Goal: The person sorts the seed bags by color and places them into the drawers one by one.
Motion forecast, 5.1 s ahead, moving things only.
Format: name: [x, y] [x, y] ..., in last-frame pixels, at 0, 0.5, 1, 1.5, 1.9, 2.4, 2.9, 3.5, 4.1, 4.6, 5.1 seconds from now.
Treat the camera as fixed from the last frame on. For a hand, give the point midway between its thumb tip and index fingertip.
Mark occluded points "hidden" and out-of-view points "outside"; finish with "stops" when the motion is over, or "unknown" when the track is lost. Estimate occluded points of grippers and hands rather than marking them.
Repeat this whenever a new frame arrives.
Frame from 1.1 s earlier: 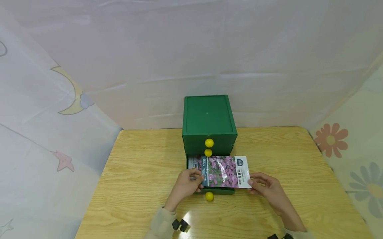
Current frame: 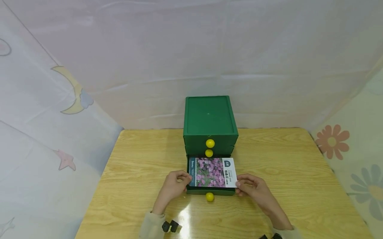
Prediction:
seed bag with purple flowers: [212, 173] [210, 167] [208, 165] [210, 166] [211, 168] [210, 172] stops
left hand: [195, 179] [193, 177] [193, 177] [193, 177] [192, 176] [192, 177] [189, 170] [185, 145] [191, 131] stops
right hand: [241, 182] [238, 178] [237, 178] [236, 180] [236, 179] [237, 178] [237, 180] [224, 192] [211, 203] [210, 200] [211, 194]

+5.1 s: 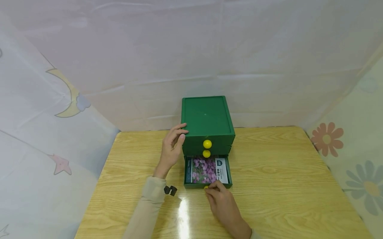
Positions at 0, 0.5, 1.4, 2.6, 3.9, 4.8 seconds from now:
green drawer with yellow knob: [208, 177] [208, 175] [208, 174] [207, 168] [206, 162] hidden
right hand: [210, 194] [210, 192] [210, 189] [210, 180] [209, 170] unknown

